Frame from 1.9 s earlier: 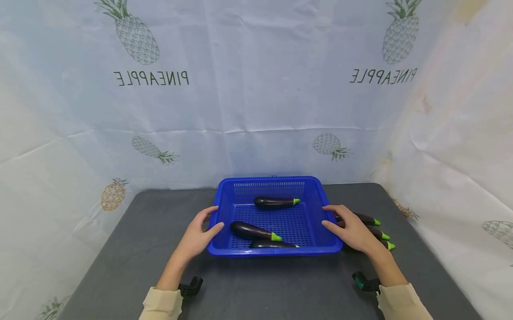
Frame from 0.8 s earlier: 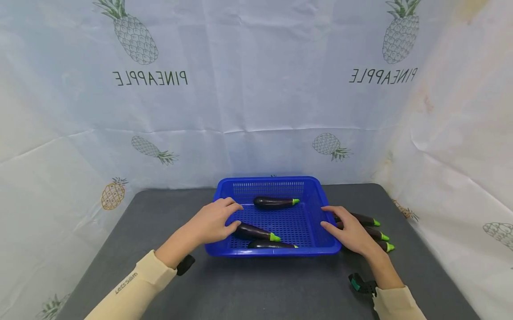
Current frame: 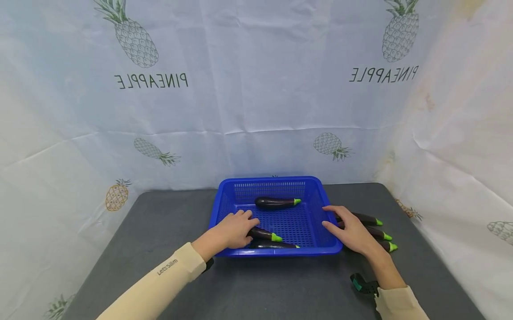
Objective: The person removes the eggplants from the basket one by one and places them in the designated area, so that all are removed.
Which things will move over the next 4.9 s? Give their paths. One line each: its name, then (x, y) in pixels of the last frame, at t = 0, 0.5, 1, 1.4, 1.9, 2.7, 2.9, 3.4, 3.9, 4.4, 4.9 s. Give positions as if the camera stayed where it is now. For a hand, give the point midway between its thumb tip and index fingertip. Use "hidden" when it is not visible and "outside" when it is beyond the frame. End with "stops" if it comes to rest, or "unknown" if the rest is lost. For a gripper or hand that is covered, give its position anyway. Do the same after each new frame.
dark purple eggplant: (256, 232) (256, 232) (255, 230) (252, 230) (247, 223) (221, 207) (210, 205) (193, 201) (189, 211) (190, 219) (190, 220)
left hand: (255, 234) (255, 235) (253, 233) (250, 232) (244, 227) (215, 208) (205, 207) (187, 204) (183, 214) (186, 223) (186, 221)

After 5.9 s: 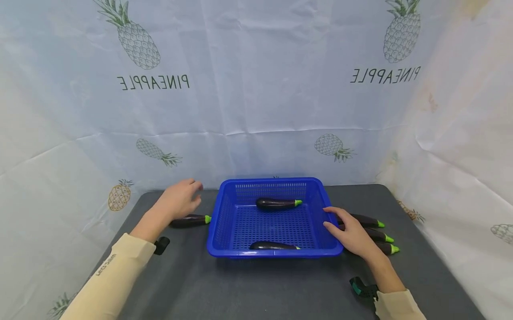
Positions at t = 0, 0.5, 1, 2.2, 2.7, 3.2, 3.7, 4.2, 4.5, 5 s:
dark purple eggplant: (277, 204) (277, 204) (277, 204) (277, 204) (277, 204) (278, 205) (278, 208) (272, 208) (270, 206) (258, 199)
left hand: (199, 196) (219, 185) (244, 177) (275, 191) (282, 201) (281, 206) (278, 206) (272, 207) (269, 205) (254, 199)

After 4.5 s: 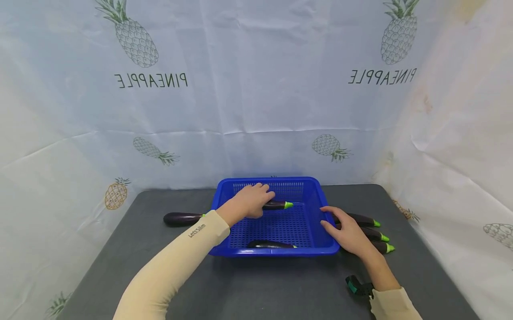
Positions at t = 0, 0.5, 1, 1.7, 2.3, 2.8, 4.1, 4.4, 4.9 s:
dark purple eggplant: (268, 205) (256, 199) (235, 195) (201, 198) (189, 212) (183, 223) (184, 227) stops
left hand: (267, 204) (251, 198) (229, 196) (194, 201) (181, 216) (177, 228) (184, 230) (185, 227) (187, 215)

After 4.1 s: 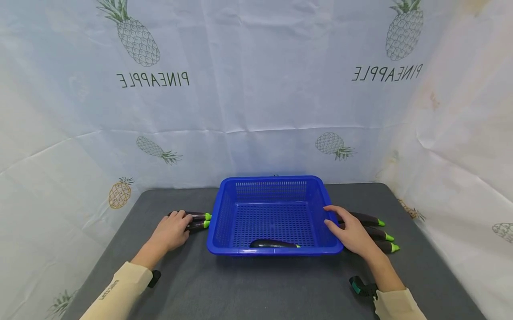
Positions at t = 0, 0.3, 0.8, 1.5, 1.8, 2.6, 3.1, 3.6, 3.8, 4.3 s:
left hand: (187, 229) (188, 226) (190, 214) (216, 209) (233, 215) (270, 233) (275, 239) (276, 243) (275, 242) (273, 239)

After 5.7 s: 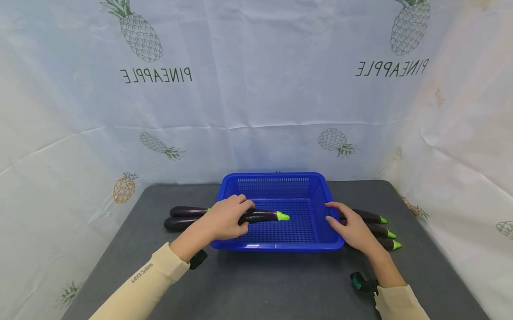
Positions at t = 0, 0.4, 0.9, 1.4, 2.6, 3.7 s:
dark purple eggplant: (256, 216) (236, 207) (213, 206) (191, 207) (182, 231) hidden
left hand: (250, 219) (230, 211) (207, 209) (183, 213) (177, 237) unknown

